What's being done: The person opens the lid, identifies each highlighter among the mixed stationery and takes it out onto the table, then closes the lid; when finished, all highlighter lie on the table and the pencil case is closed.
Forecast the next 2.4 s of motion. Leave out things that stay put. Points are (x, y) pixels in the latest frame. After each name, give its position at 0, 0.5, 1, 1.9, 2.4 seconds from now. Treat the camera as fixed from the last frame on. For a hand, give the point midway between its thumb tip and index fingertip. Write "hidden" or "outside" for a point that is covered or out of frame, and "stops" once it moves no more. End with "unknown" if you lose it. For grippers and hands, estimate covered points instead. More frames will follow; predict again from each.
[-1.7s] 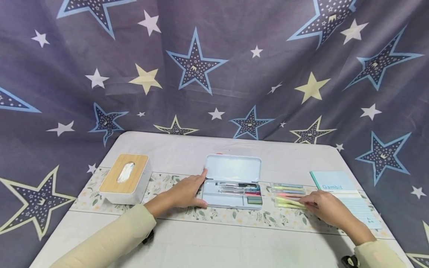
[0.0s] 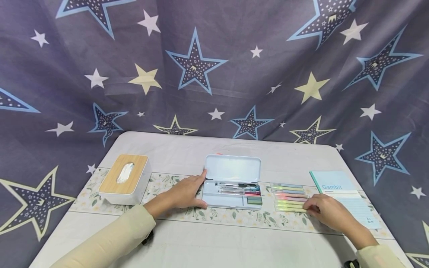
right hand: (300, 211) (292, 193) (266, 171) (256, 162) (257, 165)

